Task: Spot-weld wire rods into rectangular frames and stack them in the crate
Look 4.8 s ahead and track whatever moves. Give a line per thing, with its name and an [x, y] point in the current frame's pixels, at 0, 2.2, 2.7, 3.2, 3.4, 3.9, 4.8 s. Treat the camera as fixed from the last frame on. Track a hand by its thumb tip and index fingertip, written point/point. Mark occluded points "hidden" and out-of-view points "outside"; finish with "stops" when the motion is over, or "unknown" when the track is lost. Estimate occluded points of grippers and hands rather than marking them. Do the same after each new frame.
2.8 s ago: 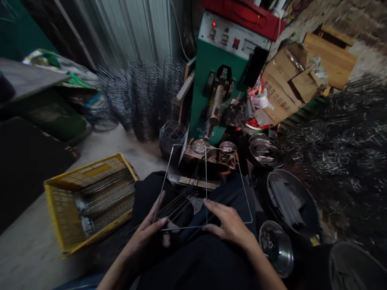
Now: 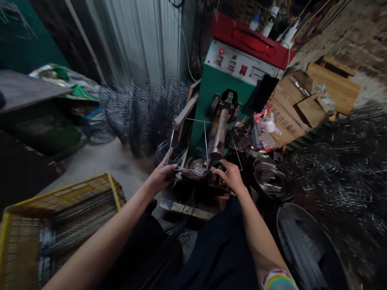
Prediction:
rectangular wire frame: [204, 147] hidden [214, 203] [208, 195] [207, 192] [202, 187] [202, 177]
small metal pin: hidden hidden hidden [216, 201] [211, 194] [207, 188] [208, 175]
right hand: [214, 169]/[216, 160] outside [288, 255]/[285, 254] [217, 201]/[214, 205] [213, 194]/[209, 200] [209, 187]/[206, 194] [209, 177]/[208, 183]

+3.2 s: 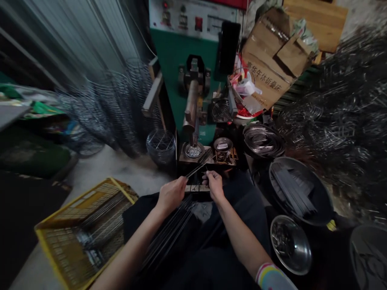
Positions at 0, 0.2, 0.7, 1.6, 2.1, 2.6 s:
rectangular wire frame: [197, 168] [194, 166] [188, 162] [185, 154] [185, 155] [191, 146]
small metal pin: [206, 171] [199, 166] [193, 162] [191, 150] [190, 150] [195, 147]
left hand: [187, 181]/[185, 184] [182, 183]/[184, 185] [174, 183]/[178, 183] [175, 173]/[179, 174] [176, 171]/[179, 173] [180, 164]/[183, 168]
right hand: [207, 170]/[206, 175] [200, 165]/[199, 171] [193, 160]/[193, 167] [191, 151]/[193, 158] [192, 150]/[192, 156] [196, 146]/[199, 154]

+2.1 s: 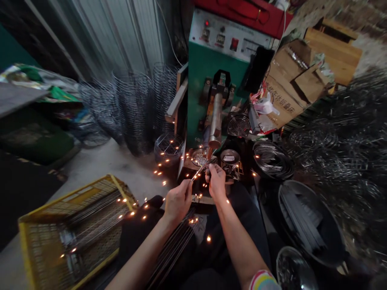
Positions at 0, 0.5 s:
rectangular wire frame: [203, 168] [210, 160]
left hand: [192, 184]/[193, 186] [196, 178]/[197, 182]

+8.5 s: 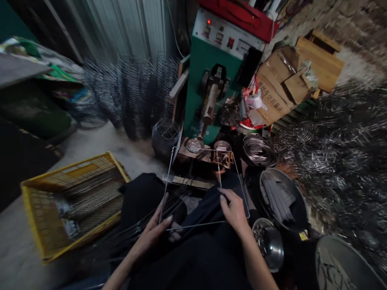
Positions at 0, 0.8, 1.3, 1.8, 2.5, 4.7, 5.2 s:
rectangular wire frame: [206, 187] [200, 179] [199, 178] [200, 174] [197, 122] hidden hidden
straight wire rod: [220, 179] [203, 178] [203, 178] [204, 174] [200, 122] hidden hidden
left hand: [174, 216]/[165, 199] [168, 211]/[159, 193] [167, 209]/[158, 192] [170, 209]/[159, 190] [175, 137]/[169, 127] unknown
right hand: [223, 196]/[218, 187] [206, 222]/[200, 192] [207, 221]/[201, 191] [205, 218]/[200, 191] [208, 143]/[210, 133] [257, 233]/[259, 234] [273, 234]/[272, 230]

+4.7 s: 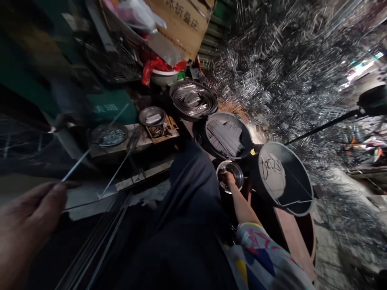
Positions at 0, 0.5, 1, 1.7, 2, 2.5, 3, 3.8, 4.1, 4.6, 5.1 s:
rectangular wire frame: hidden hidden [79, 168] [81, 156] [63, 157] [44, 148] [32, 148] [21, 147] [24, 149] [36, 127] [39, 133]
small metal pin: hidden hidden hidden [104, 156] [79, 149] [60, 147] [46, 143] [40, 137] [42, 138] [54, 128] [58, 130]
right hand: [222, 175]/[224, 174] [231, 171]/[230, 167] unknown

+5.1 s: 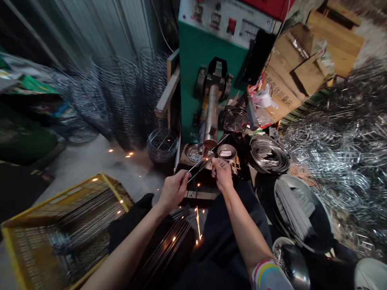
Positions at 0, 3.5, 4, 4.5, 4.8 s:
rectangular wire frame: hidden [188, 245] [174, 232] [197, 215] [205, 206]
straight wire rod: hidden hidden [267, 234] [254, 224] [264, 222]
left hand: [189, 175]/[192, 179] outside/[140, 271] outside/[120, 268] outside/[139, 250] [160, 277]/[151, 239]

